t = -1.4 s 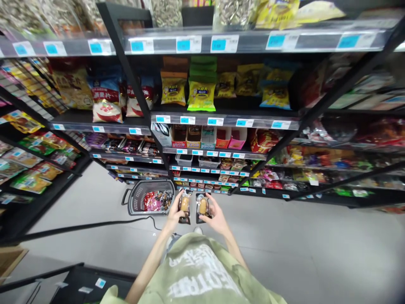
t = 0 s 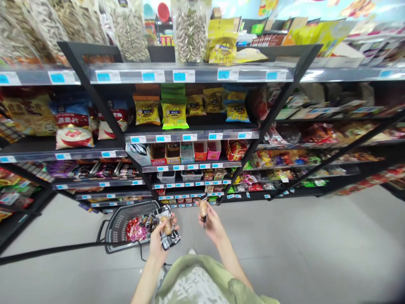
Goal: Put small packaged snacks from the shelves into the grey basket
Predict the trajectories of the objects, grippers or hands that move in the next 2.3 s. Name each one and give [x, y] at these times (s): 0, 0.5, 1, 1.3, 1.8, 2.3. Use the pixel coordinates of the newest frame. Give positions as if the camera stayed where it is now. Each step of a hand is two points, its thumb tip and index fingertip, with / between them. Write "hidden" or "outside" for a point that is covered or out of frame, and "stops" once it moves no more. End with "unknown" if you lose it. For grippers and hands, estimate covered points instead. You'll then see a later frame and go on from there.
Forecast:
black snack packet with brown filling: [204, 209] [196, 205] hidden hidden hidden hidden
black snack packet with brown filling: [167, 228] [171, 248] [159, 252] [169, 227] [175, 219] [171, 221]
left hand: [169, 220]/[173, 214] [169, 240]/[169, 229] [155, 247]/[151, 242] [168, 221]/[166, 220] [170, 218]/[169, 218] [165, 220]/[168, 217]
right hand: [208, 208]/[204, 201] [195, 204]/[202, 201] [184, 179]/[184, 181] [176, 225]/[170, 232] [179, 223]/[181, 220] [186, 224]/[179, 228]

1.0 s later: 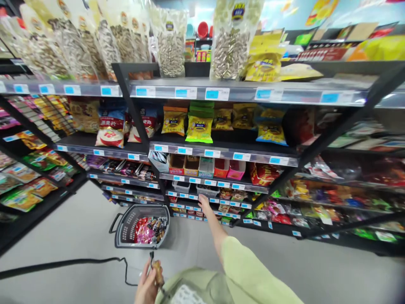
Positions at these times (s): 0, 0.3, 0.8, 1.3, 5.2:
black snack packet with brown filling: [158, 274] [173, 248] [181, 240] [177, 241] hidden
left hand: [155, 268]/[152, 258] [173, 241]/[171, 238] [175, 238]/[174, 237] [170, 240]/[174, 236] unknown
right hand: [197, 195]/[197, 196] [181, 248]/[173, 253] [184, 247]/[186, 242] [191, 249]/[183, 252] [166, 237]/[163, 236]

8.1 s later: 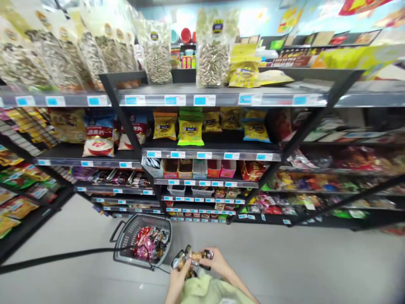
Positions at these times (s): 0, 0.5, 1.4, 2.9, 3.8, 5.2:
black snack packet with brown filling: [202, 258] [207, 244] [219, 251] [221, 259] [222, 255] [212, 249]
black snack packet with brown filling: [183, 262] [187, 263] [205, 278] [204, 280] [202, 275] [196, 277]
left hand: [191, 259]/[189, 258] [196, 255]/[196, 257] [210, 265]/[208, 264] [212, 274]/[209, 267] [211, 272]/[207, 263] [205, 271]/[203, 267]
right hand: [201, 262]/[199, 257] [210, 246]/[209, 242] [227, 243]/[212, 242] [223, 250]/[220, 260] [219, 248]/[216, 250] [208, 259]/[210, 244]

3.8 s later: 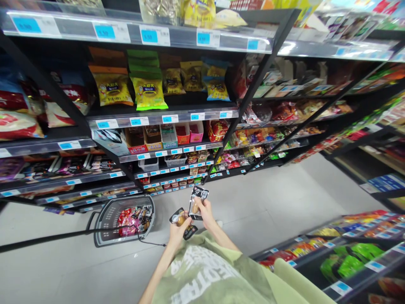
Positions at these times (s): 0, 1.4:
black snack packet with brown filling: [198, 203] [189, 202]
right hand: [195, 198]/[193, 201] [187, 210]/[188, 199]

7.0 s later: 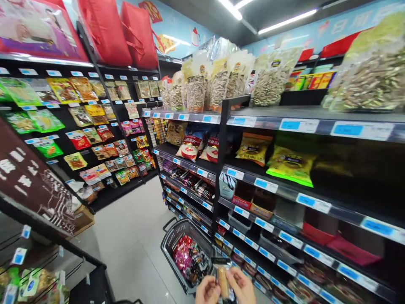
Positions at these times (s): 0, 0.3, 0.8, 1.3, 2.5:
left hand: [218, 284]/[218, 283] [219, 280]/[217, 278] [222, 282]/[219, 276] outside/[227, 276] [220, 279]/[220, 272]
right hand: [226, 272]/[227, 279] [227, 270]/[228, 277] [233, 270]/[232, 277] [235, 269]/[236, 279] [234, 268]/[234, 274]

